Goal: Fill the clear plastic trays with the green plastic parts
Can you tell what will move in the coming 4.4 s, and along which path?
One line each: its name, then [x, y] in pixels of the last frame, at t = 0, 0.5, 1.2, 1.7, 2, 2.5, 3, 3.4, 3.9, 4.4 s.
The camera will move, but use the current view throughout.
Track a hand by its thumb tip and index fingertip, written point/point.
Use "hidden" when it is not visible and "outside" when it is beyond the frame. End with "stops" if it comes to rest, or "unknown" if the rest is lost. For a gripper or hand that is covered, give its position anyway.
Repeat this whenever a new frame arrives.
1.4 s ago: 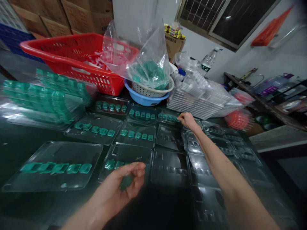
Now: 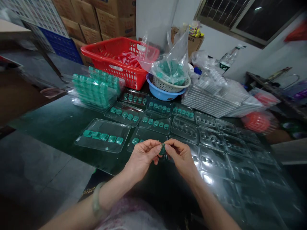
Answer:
green plastic part: [163, 150] [164, 150] [171, 143] [176, 127] [176, 126] stops
green plastic part: hidden [156, 154] [157, 152] [154, 149] [154, 151] [155, 144] [175, 143] [182, 126] hidden hidden
left hand: [162, 147]/[163, 147] [162, 147]/[166, 144] [163, 144]/[165, 145] [159, 143]/[161, 143] [159, 145]/[161, 145] [152, 134]/[162, 136] [157, 143]/[161, 140] [149, 144]/[153, 143] [129, 114]/[136, 113] [183, 45]/[184, 48]
right hand: [167, 147]/[164, 148] [166, 148]/[165, 151] [173, 143]/[172, 141] [177, 126]/[178, 124] [178, 126]/[178, 128] [174, 131]/[175, 124] [174, 143]/[172, 138] [184, 127]/[183, 125] [180, 126]/[178, 129] [181, 127]/[177, 127]

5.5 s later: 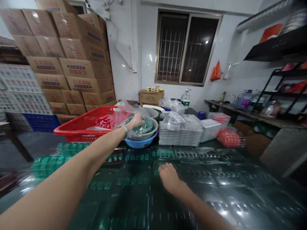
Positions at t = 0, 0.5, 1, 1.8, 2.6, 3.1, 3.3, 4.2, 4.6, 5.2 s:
handful of green plastic parts: hidden [119, 114] [107, 201] [118, 208] outside outside outside outside outside outside
green plastic part: hidden hidden hidden [130, 227] [152, 221] [149, 224] [150, 218] [171, 176] stops
right hand: [166, 175]/[161, 173] [161, 177]/[158, 165] [114, 225]/[117, 212] outside/[131, 225] [158, 220]/[159, 215] [154, 224]/[154, 222] [154, 220]/[153, 218] [173, 175]/[171, 174] [173, 175]/[171, 173] [175, 177]/[170, 173]

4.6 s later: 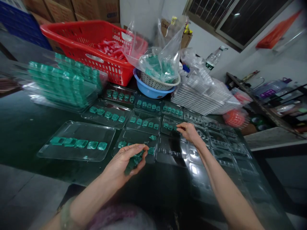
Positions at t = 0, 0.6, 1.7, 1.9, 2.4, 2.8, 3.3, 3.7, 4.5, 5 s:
handful of green plastic parts: [135, 160] [133, 161] [116, 168] [120, 165] [133, 165] [137, 169] [141, 164] [143, 168] [142, 161] [149, 172]
green plastic part: [153, 137] [153, 137] [153, 137] [151, 137] [150, 151] [150, 154] [152, 155] [154, 158] [156, 160] [161, 162]
left hand: [142, 147]/[146, 147] [140, 148]/[143, 147] [126, 151]/[130, 152] [128, 150]/[133, 151] [145, 150]/[145, 150] [148, 155]/[149, 159] [152, 158]/[152, 162] [154, 157]/[154, 161] [150, 159]/[152, 162] [158, 161]/[156, 159]
right hand: [178, 129]/[176, 127] [178, 130]/[174, 127] [166, 134]/[164, 127] [152, 140]/[153, 138] [154, 150]/[151, 145] [153, 154]/[149, 150] [155, 155]/[148, 155] [157, 158]/[149, 154] [161, 164]/[157, 164] [165, 168]/[163, 160]

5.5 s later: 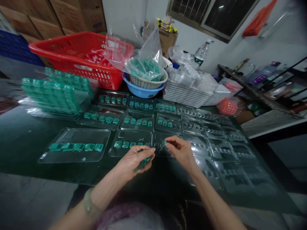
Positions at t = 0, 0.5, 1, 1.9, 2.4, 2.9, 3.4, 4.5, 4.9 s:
handful of green plastic parts: [143, 162] [136, 160] [137, 161] hidden hidden [164, 132] [145, 157] [148, 159] [149, 162]
green plastic part: [164, 144] [175, 126] [174, 125] [177, 124] [180, 125] [177, 125] [175, 126] stops
green plastic part: hidden hidden hidden hidden hidden hidden [160, 150] [160, 155] [163, 159]
left hand: [154, 149]/[154, 157] [145, 147]/[146, 154] [146, 147]/[148, 152] [181, 121]/[179, 119] [177, 124]/[178, 123] [172, 126]/[175, 125] [156, 146]/[160, 141] [159, 153]/[162, 148] [162, 156]/[160, 157]
right hand: [169, 143]/[167, 139] [176, 125]/[175, 123] [177, 125]/[176, 120] [177, 128]/[177, 128] [183, 130]/[182, 132] [185, 137]/[181, 134] [161, 154]/[160, 147] [162, 157]/[159, 158] [164, 159]/[164, 160]

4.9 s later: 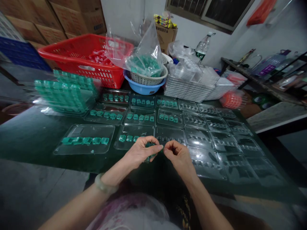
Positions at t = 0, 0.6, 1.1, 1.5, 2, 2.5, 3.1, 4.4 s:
handful of green plastic parts: [150, 152] [149, 160] [153, 155] [143, 154] [144, 152] [143, 154] [141, 160] [147, 165]
green plastic part: [164, 148] [163, 148] [179, 137] [182, 120] [180, 120] stops
green plastic part: hidden hidden hidden hidden hidden [150, 148] [153, 144] [156, 153]
left hand: [162, 146]/[160, 147] [158, 148]/[157, 146] [162, 143]/[166, 146] [150, 142]/[154, 145] [148, 138]/[155, 143] [145, 141]/[151, 145] [149, 145]/[152, 148] [156, 152]/[159, 158]
right hand: [165, 149]/[165, 151] [167, 151]/[166, 145] [179, 137]/[178, 133] [182, 119]/[181, 118] [180, 118]/[180, 117] [153, 151]/[147, 146] [155, 143]/[154, 142] [163, 149]/[161, 143]

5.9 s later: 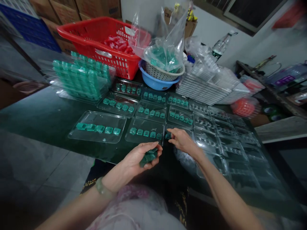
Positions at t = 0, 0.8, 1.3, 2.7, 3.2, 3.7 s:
handful of green plastic parts: [149, 157] [165, 159] [156, 154] [162, 160] stops
green plastic part: hidden hidden hidden [168, 149] [177, 146] [175, 148]
left hand: [157, 143]/[161, 149] [173, 150]/[176, 147] [159, 137]/[166, 145] [167, 139]/[169, 148] [173, 147]/[175, 149] [176, 149]/[174, 156]
right hand: [170, 139]/[166, 132] [168, 135]/[169, 136] [175, 135]/[171, 136] [171, 148]/[170, 149] [181, 144]/[179, 148] [179, 146]/[179, 151]

